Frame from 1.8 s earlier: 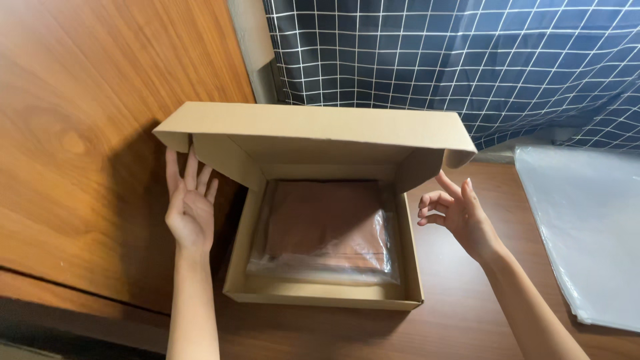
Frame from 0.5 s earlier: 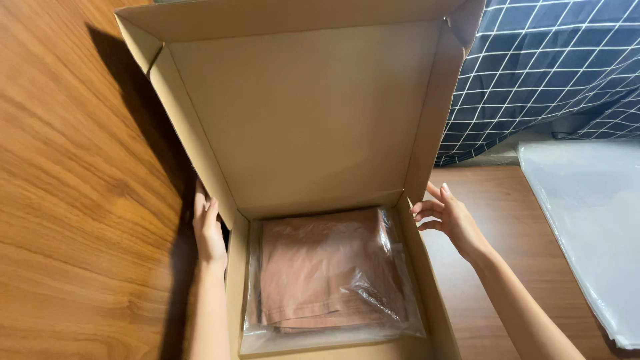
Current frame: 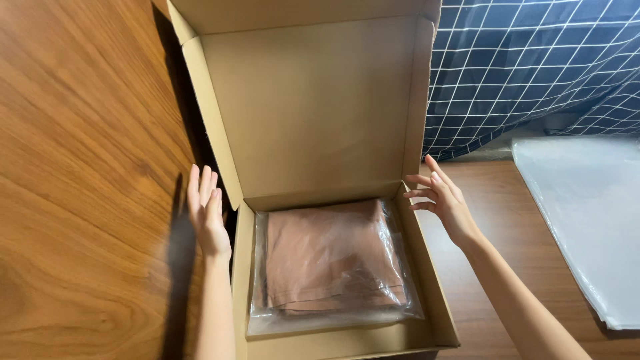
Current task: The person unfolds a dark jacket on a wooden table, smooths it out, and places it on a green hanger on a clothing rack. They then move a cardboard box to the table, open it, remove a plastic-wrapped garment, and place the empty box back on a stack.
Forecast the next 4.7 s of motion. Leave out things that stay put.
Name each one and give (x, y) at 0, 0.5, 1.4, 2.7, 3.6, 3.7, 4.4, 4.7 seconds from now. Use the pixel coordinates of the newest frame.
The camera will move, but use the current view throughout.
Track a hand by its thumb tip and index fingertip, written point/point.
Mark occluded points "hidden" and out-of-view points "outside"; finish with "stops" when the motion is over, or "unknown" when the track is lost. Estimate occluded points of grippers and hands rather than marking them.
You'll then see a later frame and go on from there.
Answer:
brown garment in clear plastic bag: (332, 262) (331, 262) (334, 261) (385, 276) (530, 257) (522, 253) (494, 245) (515, 247)
left hand: (216, 191)/(193, 167) (261, 258)/(248, 243) (277, 267)/(260, 256) (289, 267)/(291, 251) (472, 247)/(476, 240) (468, 243)/(468, 231) (456, 244)/(440, 229) (468, 231)/(453, 207)
right hand: (435, 176)/(427, 158) (382, 254)/(390, 231) (385, 249)/(395, 232) (470, 262)/(460, 240) outside/(637, 235) (629, 246)/(625, 229) (589, 234)/(594, 221) (609, 231)/(618, 217)

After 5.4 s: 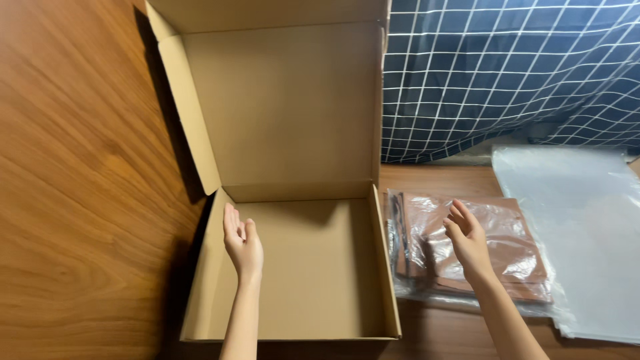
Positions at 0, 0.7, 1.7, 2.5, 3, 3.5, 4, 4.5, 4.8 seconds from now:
brown cardboard mailer box: (292, 187) (288, 187) (292, 249) (286, 305) (289, 318) (292, 315) (288, 319) (281, 332) (281, 335)
left hand: (250, 223)/(227, 205) (214, 195)/(188, 174) (168, 241)/(147, 217) outside outside outside outside outside outside
right hand: (446, 221)/(456, 200) (356, 195)/(377, 167) (393, 237)/(405, 209) outside/(411, 350) outside outside outside outside outside

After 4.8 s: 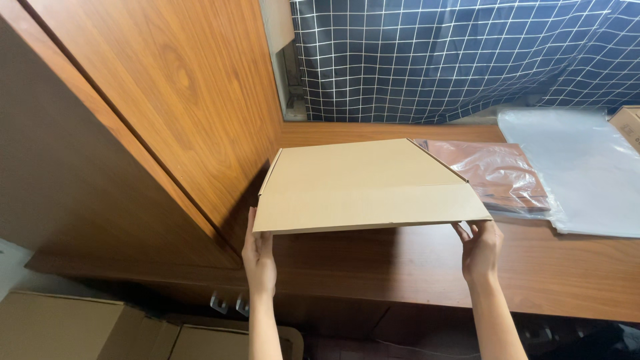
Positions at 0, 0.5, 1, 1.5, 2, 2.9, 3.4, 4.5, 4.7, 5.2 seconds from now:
brown cardboard mailer box: (360, 188) (362, 190) (362, 190) (361, 191) (358, 191) (349, 206) (349, 188) (403, 244) (403, 262) (347, 343)
left hand: (267, 230)/(251, 210) (265, 233)/(265, 217) (253, 235)/(244, 211) (266, 244)/(244, 213) (269, 239)/(252, 218) (269, 239)/(274, 240) (269, 235)/(272, 228) (348, 346)/(331, 328) outside/(333, 355) outside
right hand: (478, 216)/(469, 198) (474, 219)/(466, 202) (498, 217)/(482, 194) (471, 225)/(478, 198) (461, 223)/(474, 208) (441, 223)/(434, 229) (446, 229)/(436, 226) (510, 256)/(493, 257) (510, 265)/(493, 265) (457, 307)/(442, 306)

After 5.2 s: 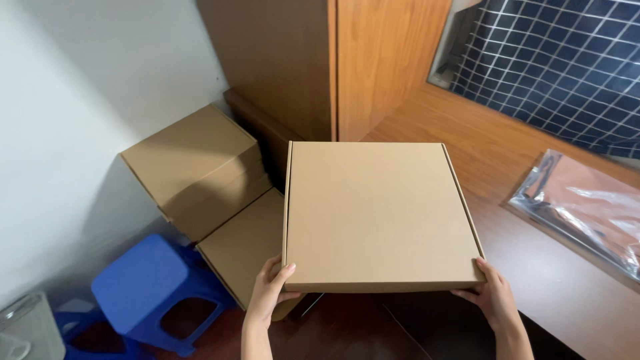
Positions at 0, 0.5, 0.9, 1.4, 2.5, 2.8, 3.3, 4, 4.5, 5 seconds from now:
brown cardboard mailer box: (376, 215) (288, 229) (257, 210) (233, 185) (202, 154) (200, 155) (200, 156) (193, 154) stops
left hand: (293, 266)/(290, 255) (171, 314)/(179, 304) (146, 291)/(152, 284) (156, 227)/(163, 233) (145, 181)/(138, 194) (147, 187)/(147, 198) (142, 191)/(145, 200) (139, 173)/(129, 189) (151, 179)/(155, 183) (158, 197)/(162, 224)
right hand: (479, 260)/(466, 260) (356, 245)/(355, 248) (311, 203)/(313, 208) (274, 150)/(278, 155) (222, 112)/(237, 120) (209, 105)/(232, 121) (219, 113)/(234, 124) (230, 125)/(246, 137) (284, 137)/(286, 143) (318, 182)/(315, 193)

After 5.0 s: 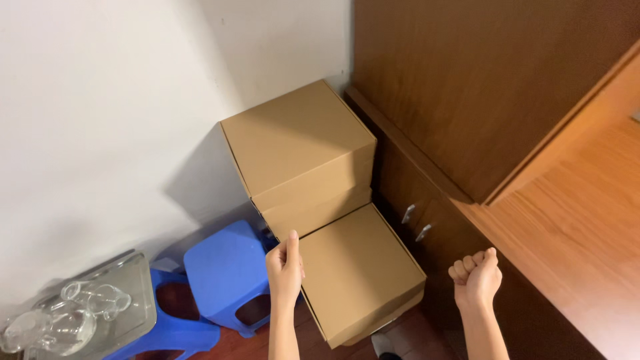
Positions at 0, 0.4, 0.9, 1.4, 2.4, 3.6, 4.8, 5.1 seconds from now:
left hand: (292, 233)/(292, 269) (369, 269)/(372, 288) (552, 304)/(557, 325) outside outside outside outside outside
right hand: (487, 252)/(487, 273) (561, 356)/outside outside outside outside outside outside outside

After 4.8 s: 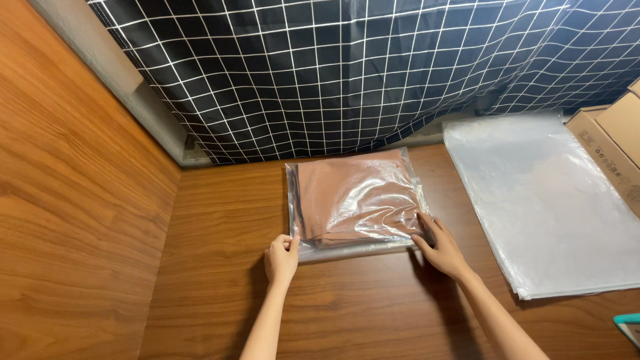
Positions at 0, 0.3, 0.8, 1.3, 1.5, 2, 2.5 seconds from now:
brown garment in clear plastic bag: (357, 204) (359, 202) (359, 202) (357, 193) (360, 191) (364, 236) (363, 238)
left hand: (297, 239)/(295, 242) (303, 263)/(293, 248) (302, 259)/(297, 242) (300, 236)/(298, 236) (293, 225)/(292, 235) (293, 265)/(292, 278) (299, 315)/(299, 320)
right hand: (412, 237)/(418, 212) (424, 253)/(431, 217) (427, 242)/(431, 211) (432, 221)/(430, 221) (436, 201)/(440, 214) (430, 251)/(452, 264) (449, 310)/(444, 316)

